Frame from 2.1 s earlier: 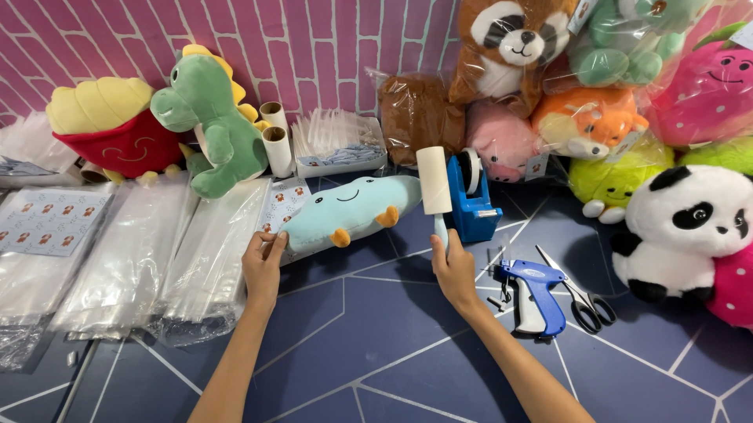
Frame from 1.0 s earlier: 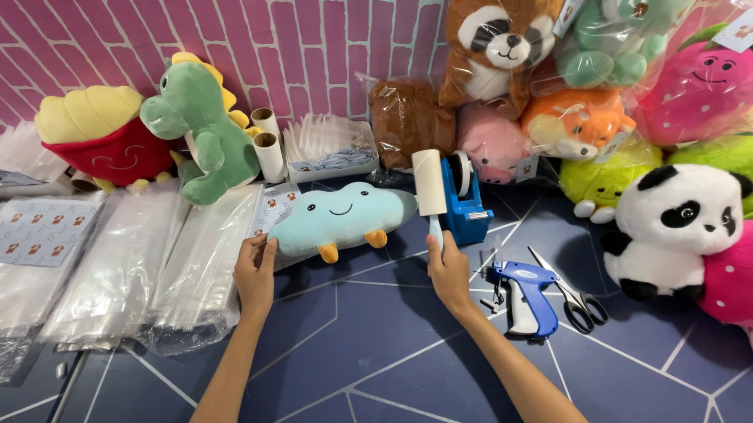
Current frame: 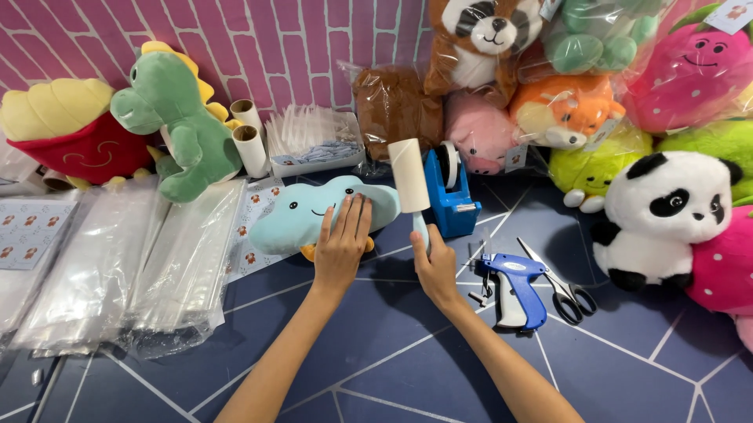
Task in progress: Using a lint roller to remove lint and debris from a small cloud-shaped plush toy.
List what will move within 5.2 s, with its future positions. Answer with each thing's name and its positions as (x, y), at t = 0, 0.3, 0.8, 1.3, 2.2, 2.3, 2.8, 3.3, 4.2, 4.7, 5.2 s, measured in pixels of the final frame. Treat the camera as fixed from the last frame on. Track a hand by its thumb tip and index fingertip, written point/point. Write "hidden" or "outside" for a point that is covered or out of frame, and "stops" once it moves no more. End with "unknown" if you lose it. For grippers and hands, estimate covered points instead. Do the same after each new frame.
light blue cloud plush toy: (325, 216) (317, 211) (315, 208) (314, 205) (336, 199) (346, 195) (353, 190) (332, 189) (262, 205) (259, 211) (328, 198)
lint roller with light blue handle: (413, 194) (407, 195) (413, 192) (419, 194) (410, 194) (415, 195) (422, 200) (412, 200) (341, 184) (342, 188) (392, 176)
left hand: (359, 221)/(367, 201) (343, 224)/(357, 204) (335, 221)/(338, 198) (333, 221)/(322, 192) (348, 217)/(307, 181) (349, 218)/(304, 181) (347, 212)/(274, 168) (322, 213)/(256, 149) (226, 189)/(199, 154) (250, 227)/(201, 173) (318, 216)/(291, 191)
right hand: (414, 233)/(414, 244) (410, 233)/(416, 245) (415, 234)/(415, 242) (418, 237)/(419, 241) (413, 235)/(409, 248) (417, 237)/(413, 248) (419, 239)/(420, 248) (411, 242)/(410, 250) (351, 232)/(350, 248) (356, 236)/(370, 252) (402, 231)/(412, 236)

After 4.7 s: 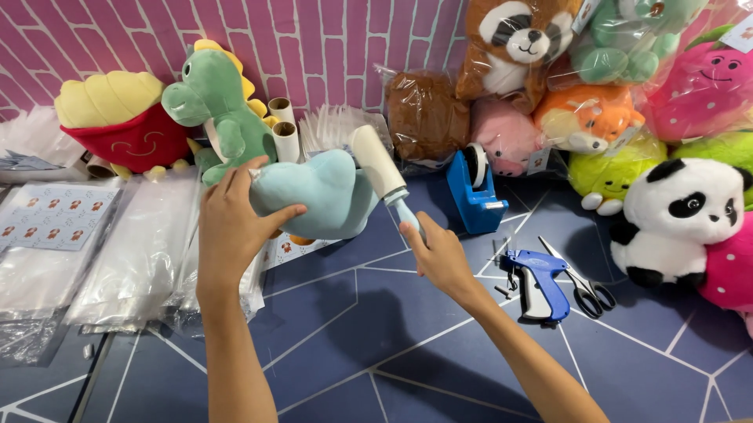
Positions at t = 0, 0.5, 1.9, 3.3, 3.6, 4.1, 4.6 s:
light blue cloud plush toy: (314, 197) (375, 189) (378, 219) (373, 218) (375, 217) (379, 216) (377, 210)
lint roller with light blue handle: (387, 180) (431, 171) (425, 208) (434, 204) (420, 210) (455, 195) (447, 202)
left hand: (309, 211)/(264, 161) (365, 205)/(343, 180) (359, 245)/(341, 226) (353, 247)/(335, 227) (351, 247)/(334, 224) (352, 247)/(333, 217) (347, 243)/(327, 215)
right hand: (401, 224)/(409, 241) (441, 222)/(447, 229) (434, 250)/(440, 245) (441, 245)/(446, 242) (435, 249)/(442, 245) (459, 233)/(452, 239) (454, 234)/(447, 245)

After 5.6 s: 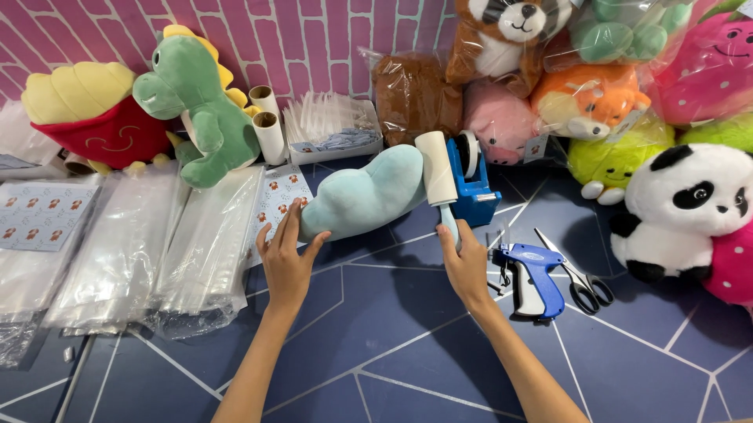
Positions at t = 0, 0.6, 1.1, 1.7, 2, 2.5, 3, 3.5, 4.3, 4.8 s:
light blue cloud plush toy: (362, 196) (365, 207) (359, 194) (340, 203) (333, 209) (358, 202) (368, 194) (378, 190) (343, 183) (348, 184)
lint roller with light blue handle: (440, 187) (421, 191) (439, 186) (443, 187) (413, 202) (447, 187) (452, 186) (451, 183) (435, 177) (424, 197)
left hand: (328, 231)/(299, 202) (389, 204)/(349, 168) (378, 198)/(370, 170) (352, 222)/(348, 200) (355, 224)/(353, 203) (363, 220)/(359, 196) (362, 213)/(352, 189) (358, 208)/(338, 182) (312, 193)/(300, 176) (317, 194)/(307, 179)
right hand: (442, 226)/(438, 234) (427, 233)/(428, 239) (439, 227)/(441, 234) (443, 229)/(445, 229) (420, 242)/(428, 240) (441, 229)/(442, 233) (450, 226)/(446, 239) (452, 223)/(437, 236) (440, 229)/(427, 241) (425, 242)/(415, 248)

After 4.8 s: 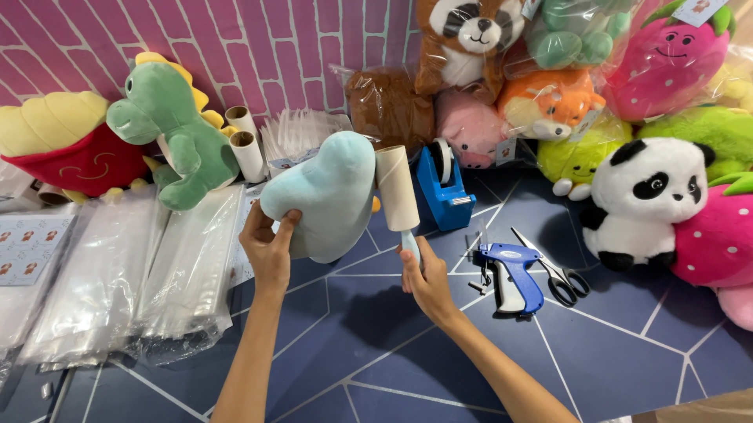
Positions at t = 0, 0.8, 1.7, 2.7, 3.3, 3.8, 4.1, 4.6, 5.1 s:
light blue cloud plush toy: (325, 197) (321, 196) (326, 201) (308, 202) (303, 201) (304, 203) (303, 202) (328, 213) (322, 210)
lint roller with light blue handle: (400, 206) (407, 201) (413, 198) (398, 206) (376, 221) (380, 216) (386, 204) (398, 206) (397, 212)
left hand: (296, 209)/(284, 195) (293, 208)/(281, 193) (299, 212)/(283, 193) (281, 220)/(261, 208) (278, 218)/(257, 207) (279, 218)/(259, 207) (276, 217)/(257, 205) (298, 228)/(282, 210) (295, 222)/(279, 208)
right hand: (404, 249)/(396, 256) (413, 242)/(403, 254) (419, 237)/(407, 252) (402, 247)/(393, 259) (389, 257)/(382, 274) (394, 254)/(386, 270) (397, 250)/(388, 261) (404, 244)/(393, 254) (397, 252)/(389, 259)

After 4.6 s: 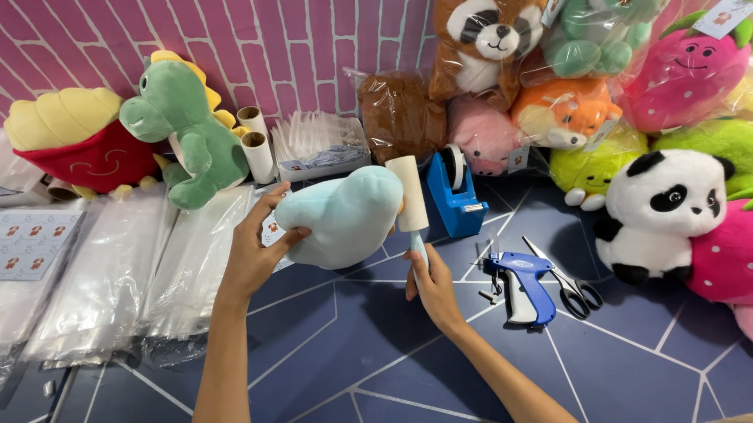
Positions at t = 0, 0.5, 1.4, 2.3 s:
light blue cloud plush toy: (341, 217) (336, 213) (334, 207) (331, 203)
left hand: (311, 231)/(295, 212) (308, 225)/(292, 210) (307, 215)/(287, 196) (300, 218)/(281, 184)

